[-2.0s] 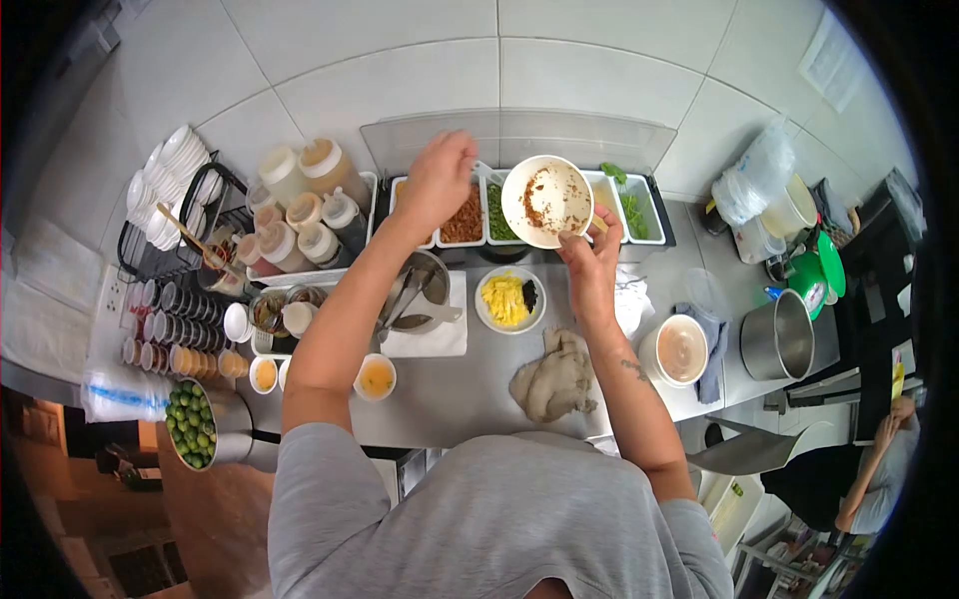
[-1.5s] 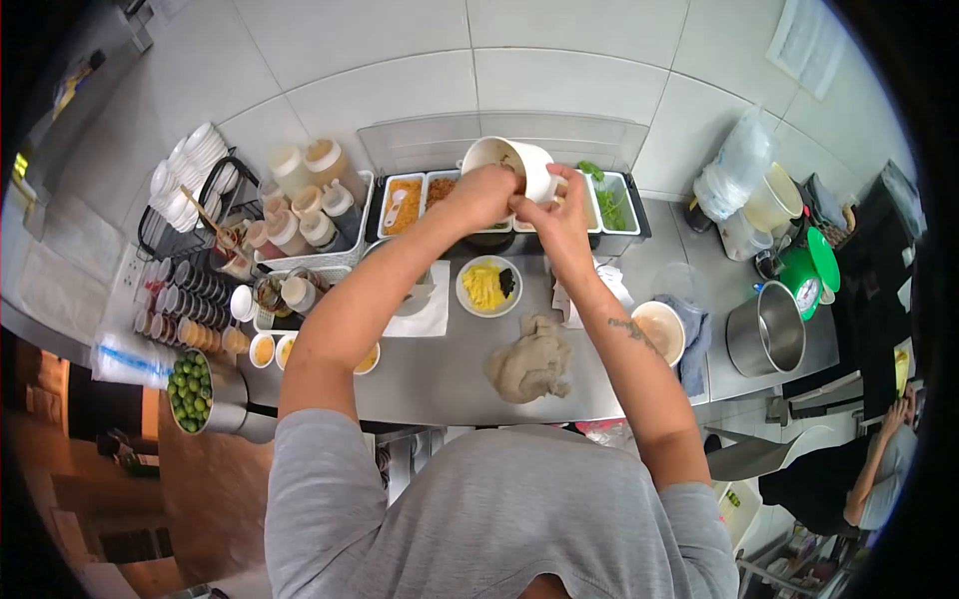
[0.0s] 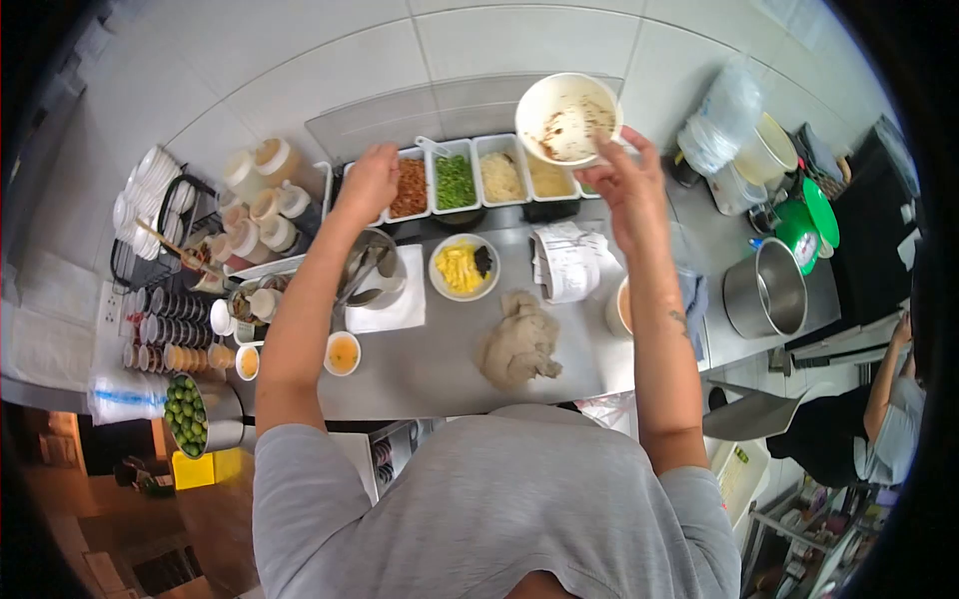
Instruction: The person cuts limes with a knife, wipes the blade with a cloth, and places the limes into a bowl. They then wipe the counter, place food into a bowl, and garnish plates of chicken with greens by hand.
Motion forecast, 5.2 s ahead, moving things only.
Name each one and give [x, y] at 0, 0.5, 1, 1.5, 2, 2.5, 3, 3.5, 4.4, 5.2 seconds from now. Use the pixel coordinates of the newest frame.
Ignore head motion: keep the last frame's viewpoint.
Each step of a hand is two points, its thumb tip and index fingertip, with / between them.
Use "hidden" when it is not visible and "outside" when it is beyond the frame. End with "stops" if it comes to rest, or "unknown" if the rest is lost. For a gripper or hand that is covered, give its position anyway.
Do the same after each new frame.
white paper tub with brown crumbs: [568, 120] [729, 211] [715, 223] [729, 256] [727, 221] [714, 219] stops
paper tub of pinkish sauce: [620, 307] [620, 307] [644, 306] [677, 175] [662, 174] stops
clear plastic lid: [671, 244] [671, 244] [671, 244] [671, 244] [680, 243] [634, 416] [513, 527] [469, 559] [455, 559] [457, 560]
left hand: [389, 167]/[393, 162] [561, 386]/[563, 376] [625, 314]/[610, 300] [670, 184]/[656, 155] [660, 240]/[642, 214] [598, 431]/[588, 417] [510, 551]/[511, 547] [485, 567]/[483, 566] [467, 561]/[466, 563] [470, 558]/[470, 558]
right hand: [603, 142]/[618, 136] [747, 220]/[735, 222] [735, 232]/[719, 237] [746, 281]/[732, 280] [742, 235]/[726, 235] [660, 380]/[646, 356] [532, 520]/[522, 517] [437, 560]/[435, 557] [420, 560]/[417, 557] [418, 548]/[416, 546]

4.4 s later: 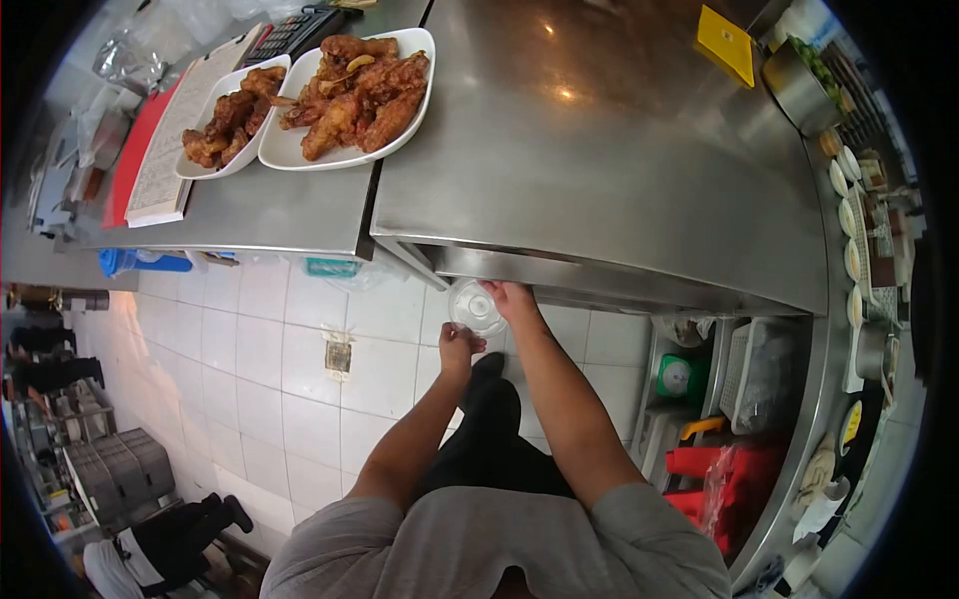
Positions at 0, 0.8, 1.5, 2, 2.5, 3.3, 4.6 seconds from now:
larger white plate of fried chicken: [351, 99] [351, 99] [351, 99] [351, 99] [352, 100] [762, 179] [800, 197]
smaller white plate of fried chicken: [232, 118] [232, 118] [232, 118] [232, 118] [235, 122] [602, 49] [703, 52]
left hand: [470, 325]/[465, 323] [469, 328]/[466, 328] [467, 258]/[470, 260] [454, 381]/[464, 350] [192, 170]/[197, 170] [564, 35]/[530, 11] [795, 203]/[789, 151]
right hand: [498, 257]/[497, 252] [506, 255]/[500, 249] [492, 266]/[491, 261] [476, 360]/[466, 345] [380, 133]/[397, 112] [787, 247]/[775, 227] [818, 306]/[824, 272]

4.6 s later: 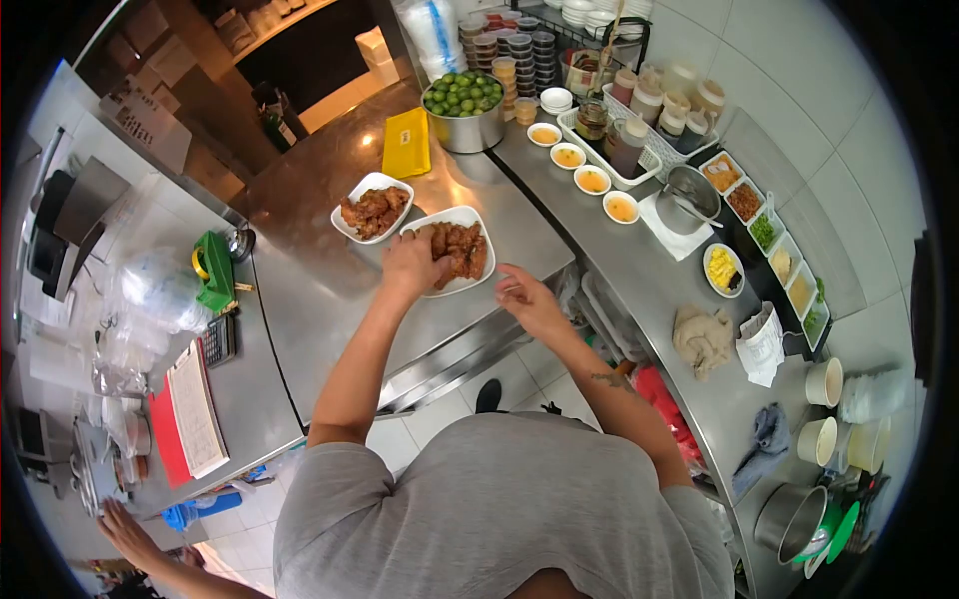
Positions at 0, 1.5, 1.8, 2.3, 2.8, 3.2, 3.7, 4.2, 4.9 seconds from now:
beige cloth: [703, 338] [392, 280] [424, 248] [425, 188] [637, 265] [699, 415] [653, 256] [637, 265] [637, 265]
larger white plate of fried chicken: [451, 250] [452, 254] [478, 278] [468, 219] [456, 195] stops
large tub of dark greens: [868, 445] [868, 445] [868, 445] [868, 445] [868, 445] [868, 445] [888, 453] [550, 305] [522, 307]
large translucent round lid: hidden hidden hidden hidden hidden hidden hidden [553, 309] [487, 273]
left hand: [446, 262]/[426, 235] [404, 260]/[398, 250] [438, 231]/[442, 215] [445, 159]/[448, 154] [659, 305]/[673, 273] [689, 427]/[702, 432] [656, 282]/[672, 270] [593, 261]/[593, 257] [472, 237]/[474, 225]
right hand: [500, 297]/[499, 270] [485, 270]/[487, 249] [518, 281]/[509, 265] [498, 234]/[504, 217] [837, 359]/[832, 356] [875, 452]/[867, 474] unknown

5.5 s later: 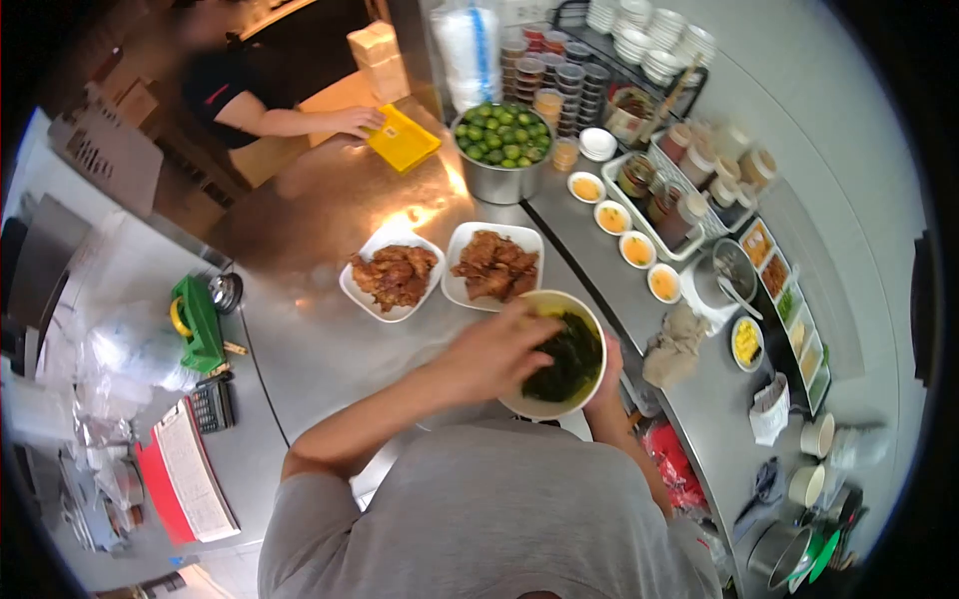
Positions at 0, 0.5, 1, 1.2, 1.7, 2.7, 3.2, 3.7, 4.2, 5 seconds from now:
large tub of dark greens: [551, 355] [545, 336] [560, 331] [567, 334] [568, 336] [515, 345] [518, 347] [513, 354] [565, 352] [712, 419]
left hand: [537, 354]/[557, 326] [536, 337]/[565, 325] [485, 253]/[500, 239] [483, 242]/[496, 230] [469, 240]/[479, 233] [443, 293]/[453, 278] [364, 254]/[378, 241] [491, 367]/[505, 358] [373, 262]/[376, 252] [689, 274]/[678, 242]
right hand: [605, 330]/[570, 319] [596, 326]/[560, 314] [609, 328]/[577, 311] [611, 333]/[581, 314] [614, 335]/[581, 317] [570, 322]/[529, 317] [565, 326]/[530, 320] [566, 328]/[525, 325] [608, 341]/[581, 327] [728, 435]/[721, 410]

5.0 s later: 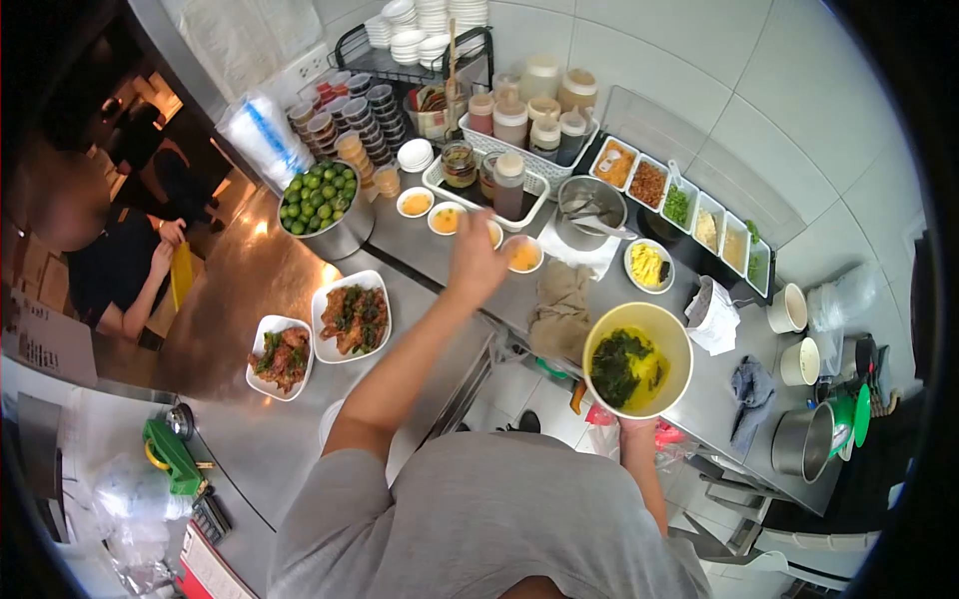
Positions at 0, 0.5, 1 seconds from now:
large tub of dark greens: [637, 359] [682, 354] [682, 351]
squeeze bottle of dark sauce: [508, 186] [471, 169] [287, 332]
left hand: [519, 238]/[494, 214] [496, 179]/[454, 159] [278, 351]/[282, 325]
right hand: [662, 368]/[642, 347] [700, 367]/[679, 345] [701, 360]/[677, 335]

